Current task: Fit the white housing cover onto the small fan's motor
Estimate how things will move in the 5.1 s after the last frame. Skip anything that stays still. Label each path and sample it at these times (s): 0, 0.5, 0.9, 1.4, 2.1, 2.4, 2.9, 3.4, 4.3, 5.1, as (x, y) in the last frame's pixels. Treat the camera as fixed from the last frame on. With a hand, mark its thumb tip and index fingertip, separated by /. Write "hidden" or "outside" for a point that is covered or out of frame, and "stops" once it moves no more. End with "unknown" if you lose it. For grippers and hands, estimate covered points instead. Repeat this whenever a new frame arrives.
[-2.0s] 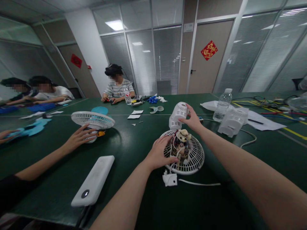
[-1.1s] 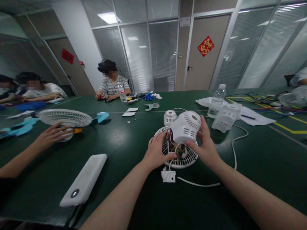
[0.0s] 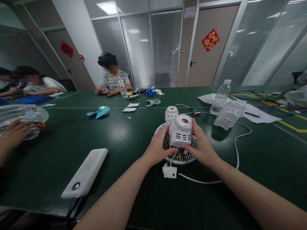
right hand: (182, 144)/(193, 118) (182, 144)/(191, 120) (183, 146)/(190, 121) (182, 146)/(190, 122) (183, 145)/(189, 122) (183, 145)/(190, 121) (183, 145)/(190, 122) (180, 147)/(190, 121) (188, 146)/(191, 121) (187, 149)/(191, 122)

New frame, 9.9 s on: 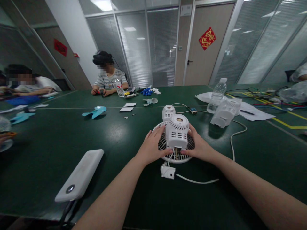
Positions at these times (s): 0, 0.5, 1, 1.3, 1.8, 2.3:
right hand: (182, 151)/(188, 120) (182, 154)/(183, 125) (180, 154)/(180, 128) stops

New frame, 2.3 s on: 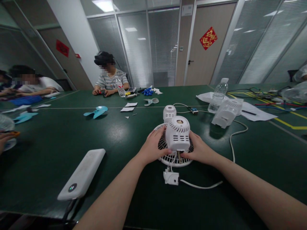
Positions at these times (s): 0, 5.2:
white vented housing cover: (178, 134) (234, 103)
small white fan with motor: (177, 149) (218, 150)
left hand: (172, 152)/(167, 127) (157, 136)/(158, 131)
right hand: (181, 154)/(181, 130) (235, 161)/(234, 143)

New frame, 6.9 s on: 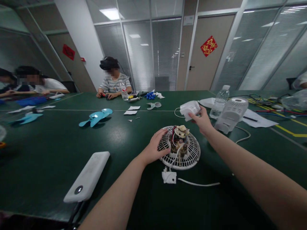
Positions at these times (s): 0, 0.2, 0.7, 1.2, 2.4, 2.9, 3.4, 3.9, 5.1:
white vented housing cover: (190, 111) (204, 114) (184, 135) (183, 135) (183, 137) stops
left hand: (171, 151)/(167, 130) (173, 158)/(168, 132) (175, 156)/(170, 130) (179, 160)/(169, 128) (178, 157)/(168, 127) (178, 156)/(172, 130) (178, 156)/(172, 130) (177, 156)/(172, 130) (176, 152)/(173, 133)
right hand: (189, 114)/(197, 105) (203, 122)/(212, 109) (185, 146)/(194, 124) (185, 147)/(194, 123) (186, 149)/(192, 125) (188, 156)/(192, 127) (188, 155)/(192, 126) (188, 155)/(191, 127) (190, 160)/(192, 127)

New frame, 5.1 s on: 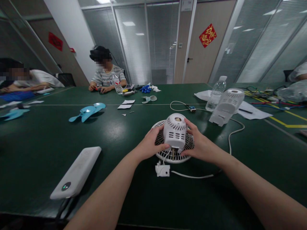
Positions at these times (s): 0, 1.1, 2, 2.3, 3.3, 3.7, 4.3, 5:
left hand: (168, 145)/(165, 125) (169, 144)/(163, 120) (168, 146)/(159, 121) (157, 133)/(152, 122) (155, 132)/(152, 129) (154, 131)/(152, 127) stops
right hand: (182, 153)/(185, 118) (178, 152)/(188, 119) (179, 152)/(192, 118) (177, 158)/(189, 120) (184, 160)/(186, 126) (178, 154)/(181, 127) (175, 153)/(178, 127) (182, 155)/(180, 128)

